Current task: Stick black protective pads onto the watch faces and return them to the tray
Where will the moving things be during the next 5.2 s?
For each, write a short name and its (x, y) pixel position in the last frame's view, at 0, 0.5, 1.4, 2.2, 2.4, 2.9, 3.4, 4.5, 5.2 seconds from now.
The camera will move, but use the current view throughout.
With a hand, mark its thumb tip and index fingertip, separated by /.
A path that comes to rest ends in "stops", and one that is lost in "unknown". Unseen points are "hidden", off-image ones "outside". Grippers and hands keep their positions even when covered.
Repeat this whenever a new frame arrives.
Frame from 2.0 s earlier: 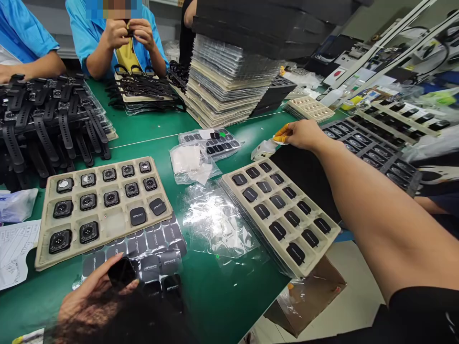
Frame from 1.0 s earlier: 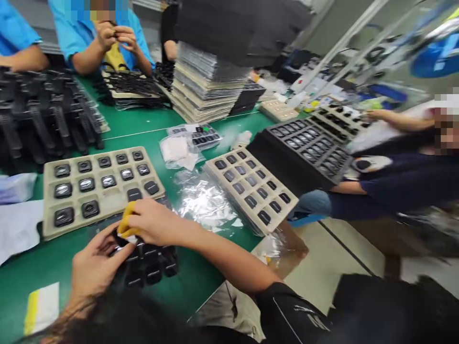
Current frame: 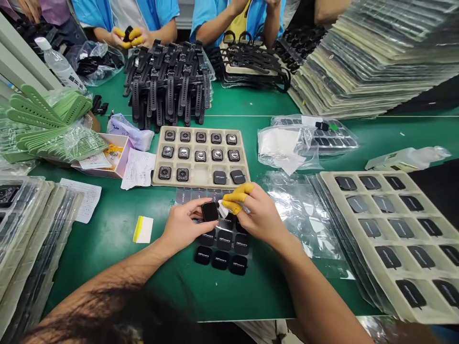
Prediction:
square black smartwatch body: (209, 211) (204, 214) (209, 210) (210, 210) (211, 212) (212, 213) (211, 213) (199, 178) (201, 173)
square black smartwatch body: (182, 174) (182, 174) (182, 174) (182, 174) (182, 174) (182, 174) (182, 174) (182, 174) (207, 198)
small white wiping cloth: (223, 209) (207, 215) (248, 188) (246, 187) (245, 187) (246, 188) (246, 187) hidden hidden
black protective pad: hidden hidden hidden (219, 209) (214, 212) (213, 212) (212, 212) (199, 177) (201, 172)
right hand: (225, 201)/(219, 202) (220, 200)/(217, 199) (251, 205)/(249, 200) (216, 207)/(222, 201) (216, 210)/(220, 203) (215, 213)/(221, 205) (215, 208)/(222, 199) (205, 167)/(210, 166) (199, 191)/(203, 183)

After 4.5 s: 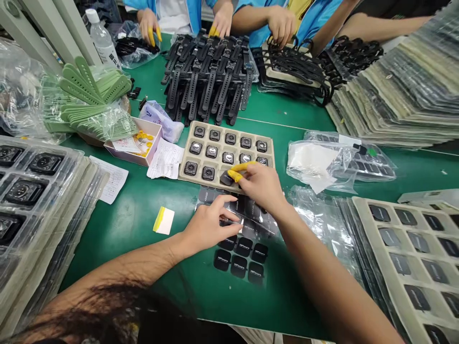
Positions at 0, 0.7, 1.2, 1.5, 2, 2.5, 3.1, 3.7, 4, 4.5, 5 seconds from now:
square black smartwatch body: (208, 173) (240, 201) (239, 213) (237, 212) (238, 213) (240, 213) (235, 216) (237, 211) (240, 214) (240, 212) (238, 208)
small white wiping cloth: hidden hidden (289, 201) (286, 204) (285, 201) (265, 203) (237, 213) (262, 195) hidden hidden hidden
right hand: (238, 169)/(241, 168) (234, 193)/(237, 184) (242, 211)/(239, 206) (284, 205)/(282, 204) (267, 215)/(261, 217) (274, 205)/(269, 202) (250, 216)/(245, 213) (267, 204)/(262, 201) (264, 215)/(264, 206) (265, 209)/(264, 210) (260, 210)/(258, 206)

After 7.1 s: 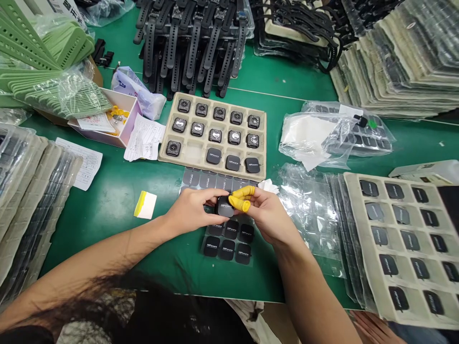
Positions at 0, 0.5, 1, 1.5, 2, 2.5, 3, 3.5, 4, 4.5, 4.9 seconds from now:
right hand: (228, 206)/(233, 199) (227, 206)/(232, 196) (229, 205)/(235, 199) (228, 205)/(233, 198) (260, 198)/(259, 183) (232, 205)/(235, 200) (232, 209)/(236, 200) (228, 208)/(233, 200) (231, 205)/(233, 200) (229, 206)/(233, 200) (230, 202)/(234, 195)

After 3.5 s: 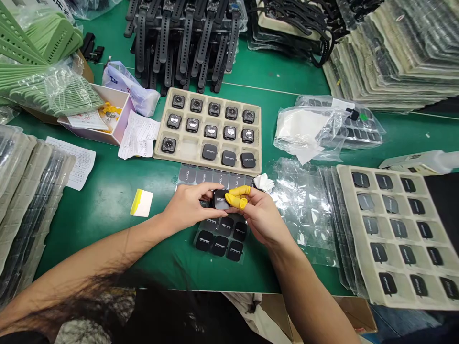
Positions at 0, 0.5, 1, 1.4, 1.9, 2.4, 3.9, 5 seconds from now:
square black smartwatch body: (221, 199) (221, 199) (220, 198) (220, 197) (219, 193) (218, 191) (188, 147) (188, 147)
square black smartwatch body: (169, 144) (169, 144) (169, 144) (169, 144) (169, 144) (169, 144) (218, 187) (217, 190)
black protective pad: (222, 199) (222, 198) (222, 198) (220, 197) (219, 194) (218, 190) (188, 146) (188, 146)
left hand: (224, 215)/(223, 189) (224, 215)/(222, 188) (225, 215)/(222, 188) (224, 212)/(221, 186) (220, 209)/(222, 183) (223, 206)/(221, 181) (225, 207)/(213, 170) (222, 203)/(219, 181)
right hand: (225, 204)/(230, 195) (227, 200)/(230, 195) (226, 201)/(230, 195) (226, 198)/(231, 191) (225, 218)/(214, 198) (236, 199)/(227, 178) (221, 184)/(224, 176) (267, 187)/(263, 185)

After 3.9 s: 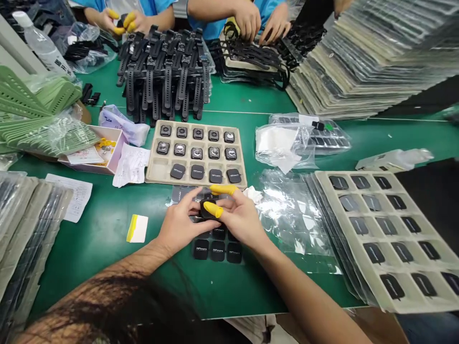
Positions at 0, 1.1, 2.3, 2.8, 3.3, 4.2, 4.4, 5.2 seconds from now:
square black smartwatch body: (208, 205) (208, 208) (207, 206) (217, 210) (217, 215) (218, 221) (213, 213) (213, 217)
small white wiping cloth: (252, 195) (249, 198) (213, 190) (237, 184) (238, 186) (236, 187) (237, 189) (234, 189)
black protective pad: hidden hidden hidden hidden hidden (243, 189) (229, 212) (216, 217)
left hand: (218, 224)/(204, 189) (215, 220)/(210, 198) (212, 221)/(209, 198) (218, 226)/(222, 211) (216, 229)/(227, 217) (222, 235)/(221, 209) (219, 228)/(215, 203) (215, 229)/(216, 203)
right hand: (210, 203)/(213, 194) (254, 200)/(252, 198) (221, 195)/(219, 194) (229, 205)/(221, 196) (227, 210)/(220, 201) (244, 192)/(241, 193) (234, 207)/(232, 202) (217, 215)/(220, 208)

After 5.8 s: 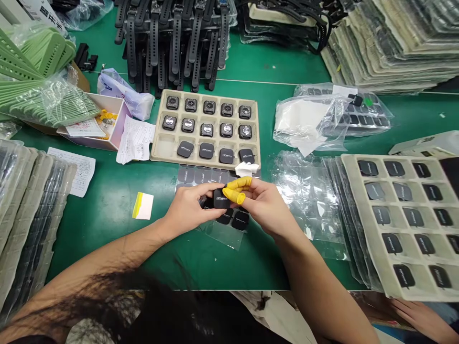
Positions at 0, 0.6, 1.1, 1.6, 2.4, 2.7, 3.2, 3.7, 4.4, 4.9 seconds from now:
square black smartwatch body: (220, 199) (218, 193) (230, 177) (164, 143) stops
square black smartwatch body: (169, 122) (169, 122) (169, 122) (166, 126) (217, 192) (220, 193) (216, 190) (217, 195) (215, 192) (213, 188)
small white wiping cloth: (247, 169) (246, 166) hidden hidden (252, 165) (256, 162) (240, 167) (246, 174) (269, 164) (280, 158)
clear sheet of black pads: (224, 212) (224, 212) (224, 212) (224, 212) (224, 212) (224, 212) (224, 212) (224, 212) (224, 212) (232, 195)
black protective pad: (222, 198) (219, 192) (230, 176) (164, 142) stops
left hand: (222, 211)/(224, 186) (221, 207)/(221, 182) (224, 207)/(222, 177) (217, 205)/(226, 188) (226, 208)/(215, 173) (223, 204)/(220, 180) (223, 204)/(218, 180) (221, 207)/(219, 185) (223, 205)/(216, 182) (220, 200)/(213, 177)
right hand: (224, 195)/(227, 187) (218, 221)/(211, 193) (223, 171)/(226, 161) (173, 128)/(177, 122) (218, 190)/(218, 187) (244, 180)/(242, 182) (247, 167)/(245, 165) (230, 180)/(231, 181) (257, 172)/(258, 164) (252, 186)/(253, 175)

